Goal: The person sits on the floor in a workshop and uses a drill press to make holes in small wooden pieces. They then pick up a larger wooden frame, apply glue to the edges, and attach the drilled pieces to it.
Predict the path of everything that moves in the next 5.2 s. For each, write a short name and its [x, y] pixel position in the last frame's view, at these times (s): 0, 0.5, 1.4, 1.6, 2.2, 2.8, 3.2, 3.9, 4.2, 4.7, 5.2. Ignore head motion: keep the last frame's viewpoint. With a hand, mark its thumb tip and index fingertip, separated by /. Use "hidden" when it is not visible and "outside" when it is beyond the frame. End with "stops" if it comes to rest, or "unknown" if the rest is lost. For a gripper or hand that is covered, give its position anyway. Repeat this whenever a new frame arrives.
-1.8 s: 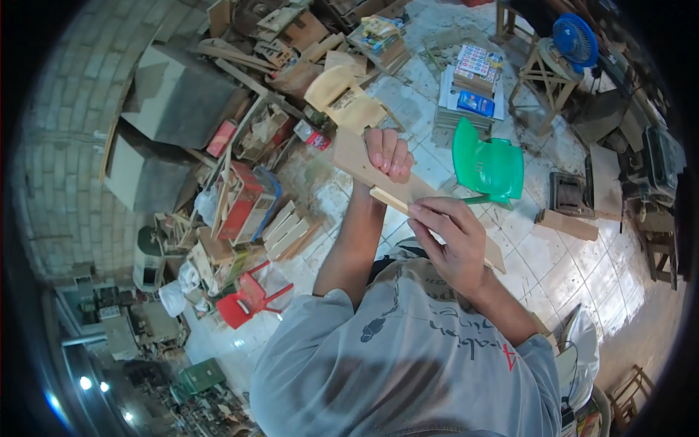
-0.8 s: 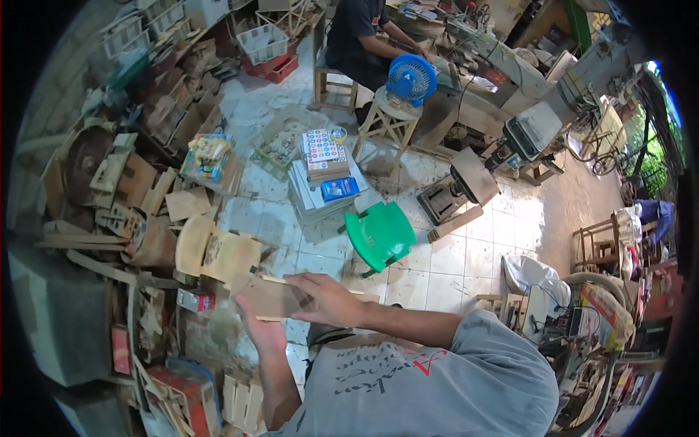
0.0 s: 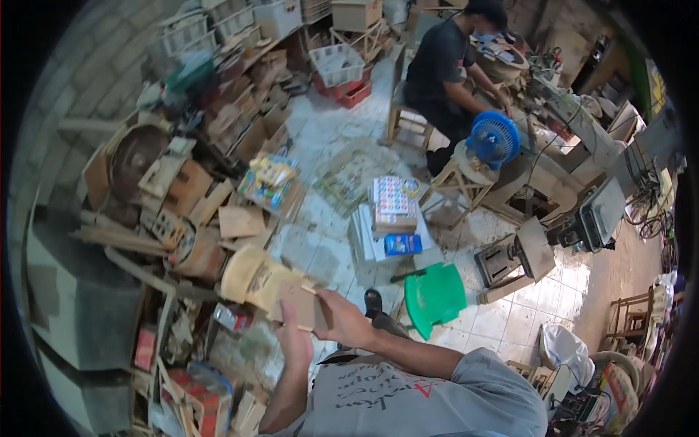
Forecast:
tapered wooden board with edge strips: [303, 307] [299, 217] [268, 86] [268, 73] [285, 34] [320, 4] outside outside [413, 0] outside [406, 6]
left hand: [283, 302]/[285, 292] [320, 244]/[295, 204] [264, 90]/[261, 85] [261, 73]/[253, 69] [276, 28]/[268, 29] [317, 2]/[316, 3] outside outside outside outside outside
right hand: [316, 331]/[317, 288] [322, 241]/[304, 196] [328, 103]/[341, 93] [332, 90]/[343, 81] [348, 70]/[357, 67] [341, 31]/[348, 31] [370, 23]/[376, 24] [425, 34]/[430, 37] [432, 53]/[439, 57] [436, 70]/[440, 72] [435, 64]/[441, 63]

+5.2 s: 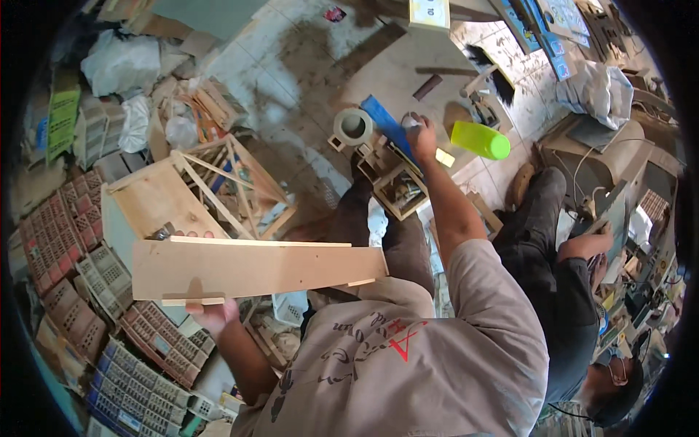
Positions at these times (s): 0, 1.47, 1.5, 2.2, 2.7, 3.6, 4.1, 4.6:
tapered wooden board with edge strips: [257, 270] [231, 298] [225, 302] [198, 295] [190, 306] [193, 301] [195, 298] [197, 295]
small white glue bottle with long nozzle: [411, 123] [250, 395] [234, 403] [144, 385] [142, 388] [135, 390] stops
left hand: [188, 312]/[180, 251] [156, 302]/[188, 193] [156, 307]/[185, 193] [152, 315]/[181, 194] [152, 321]/[171, 209] unknown
right hand: [409, 135]/[414, 114] [351, 293]/[364, 266] [340, 303]/[353, 279] [249, 304]/[261, 296] [244, 306]/[258, 299] [236, 312]/[245, 311] [231, 312]/[243, 313] [231, 312]/[241, 315]

